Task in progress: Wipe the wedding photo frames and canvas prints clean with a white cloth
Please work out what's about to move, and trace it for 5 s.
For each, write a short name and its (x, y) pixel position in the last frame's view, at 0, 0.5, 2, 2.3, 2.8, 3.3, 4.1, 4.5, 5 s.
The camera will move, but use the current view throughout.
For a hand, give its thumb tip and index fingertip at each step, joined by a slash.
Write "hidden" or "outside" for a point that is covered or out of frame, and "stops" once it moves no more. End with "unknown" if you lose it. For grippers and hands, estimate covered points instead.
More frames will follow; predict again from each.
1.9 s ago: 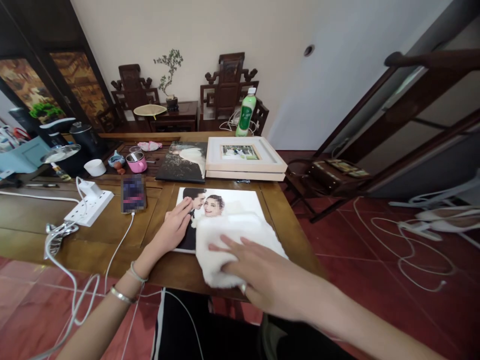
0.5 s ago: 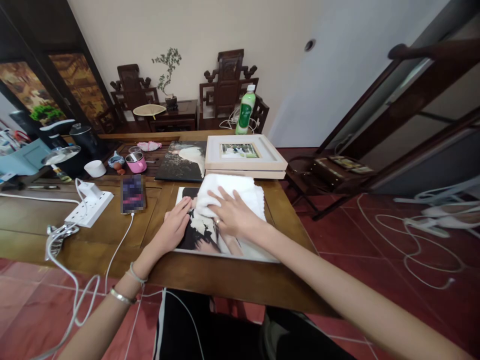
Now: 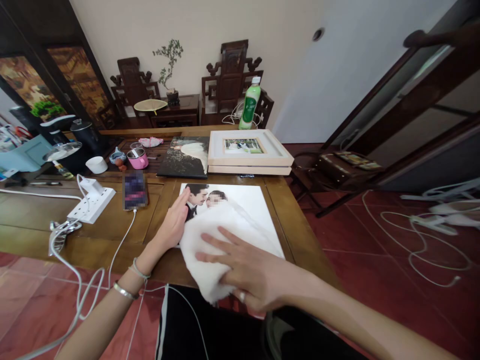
white cloth: (225, 248) (222, 191) (280, 249) (264, 197) (277, 232) (265, 220) (282, 264) (252, 203) (254, 221)
left hand: (187, 205)/(192, 190) (195, 212)/(202, 200) (196, 214)/(203, 201) (195, 214)/(202, 202) (194, 212)/(202, 201) (195, 214)/(202, 202) (195, 213)/(201, 201) stops
right hand: (240, 295)/(218, 291) (220, 201)/(206, 206) (301, 282)/(274, 274) (266, 201)/(251, 196) (284, 270)/(270, 272) (275, 248)/(263, 248) (306, 312)/(279, 313) (252, 221)/(237, 217) (258, 253)/(234, 249)

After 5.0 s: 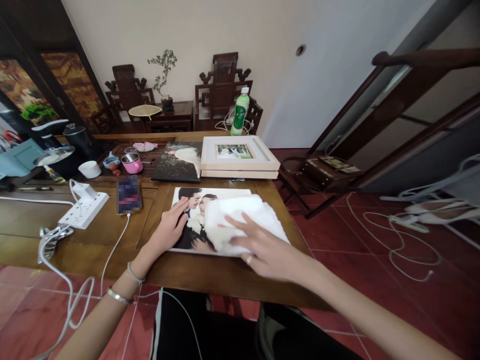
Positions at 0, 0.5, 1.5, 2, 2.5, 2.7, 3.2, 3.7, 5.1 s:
white cloth: (244, 223) (235, 211) (232, 241) (221, 191) (236, 262) (230, 221) (215, 205) (233, 248) (265, 216)
left hand: (188, 214)/(193, 202) (187, 215)/(191, 202) (186, 214)/(190, 202) (185, 214)/(190, 201) (188, 214)/(194, 202) (188, 215)/(195, 201) (182, 206)/(186, 193) (188, 211)/(195, 201) (189, 215)/(192, 201)
right hand: (247, 254)/(226, 250) (239, 235)/(220, 235) (237, 275)/(215, 268) (217, 208)/(199, 202) (256, 302)/(223, 301) (238, 251)/(210, 243) (211, 233)/(192, 224) (248, 281)/(218, 278) (264, 241)/(250, 239)

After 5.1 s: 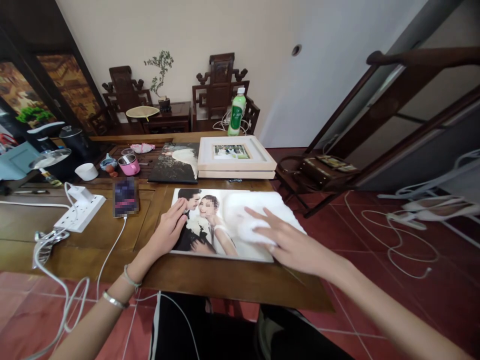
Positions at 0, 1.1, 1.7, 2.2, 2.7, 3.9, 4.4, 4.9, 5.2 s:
white cloth: (261, 217) (255, 212) (258, 236) (244, 194) (256, 268) (244, 271) (224, 194) (223, 245) (226, 251)
right hand: (261, 242)/(247, 240) (254, 239)/(243, 234) (267, 267)/(252, 263) (236, 205)/(229, 199) (278, 312)/(258, 311) (267, 319)/(235, 314) (220, 209)/(203, 205) (237, 285)/(210, 280) (240, 286)/(212, 282)

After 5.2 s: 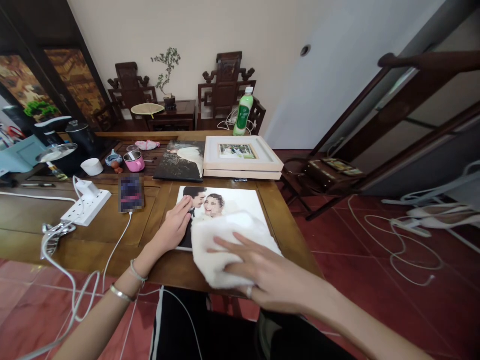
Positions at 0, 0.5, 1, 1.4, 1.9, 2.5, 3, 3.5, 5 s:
white cloth: (233, 249) (224, 192) (220, 250) (226, 198) (218, 188) (259, 212) (272, 262) hidden (234, 265)
right hand: (247, 284)/(219, 279) (213, 209)/(201, 203) (239, 283)/(205, 285) (217, 210)/(209, 206) (205, 190)/(200, 188) (254, 230)/(244, 222) (287, 297)/(266, 296) unknown

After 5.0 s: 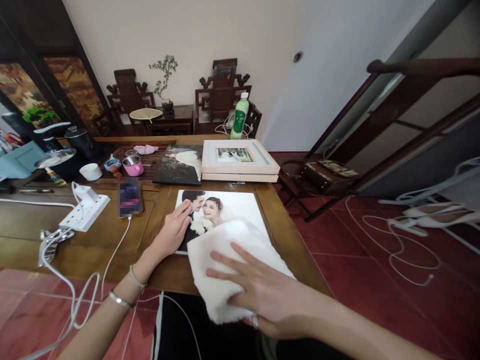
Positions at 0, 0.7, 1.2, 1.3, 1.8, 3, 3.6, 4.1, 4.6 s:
white cloth: (234, 268) (209, 203) (249, 241) (260, 224) (227, 211) (226, 218) (346, 190) (337, 213) (347, 225)
wedding couple photo panel with gold stand: (221, 223) (221, 223) (221, 223) (221, 223) (221, 223) (210, 222) (264, 217) (211, 226) (208, 230)
left hand: (189, 218)/(196, 206) (180, 214)/(183, 194) (191, 220)/(195, 205) (191, 221)/(197, 207) (188, 219)/(196, 206) (146, 179)/(171, 164) (212, 227)/(215, 224) (169, 212)/(172, 212) (174, 211)/(176, 212)
right hand: (249, 311)/(225, 308) (203, 227)/(190, 223) (262, 275)/(240, 278) (264, 252)/(250, 251) (224, 236)/(207, 231) (217, 258)/(207, 251) (319, 201)/(328, 191) (364, 204)/(357, 200) (385, 200)/(381, 215)

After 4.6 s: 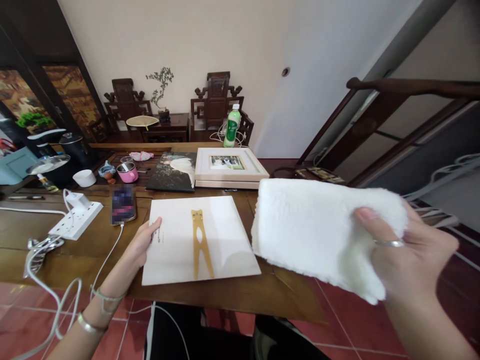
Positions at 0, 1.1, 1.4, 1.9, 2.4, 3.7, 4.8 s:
white cloth: (324, 232) (241, 234) (243, 229) (239, 215) (240, 217) (253, 253) (235, 253)
left hand: (166, 219)/(169, 220) (173, 220)/(163, 219) (175, 226)/(166, 214) (180, 230)/(180, 212) (173, 224)/(176, 210) stops
right hand: (355, 209)/(353, 223) (243, 265)/(226, 261) (245, 259)/(228, 256) (240, 239)/(223, 233) (241, 244)/(223, 240) (270, 285)/(243, 286) (244, 288)/(212, 287)

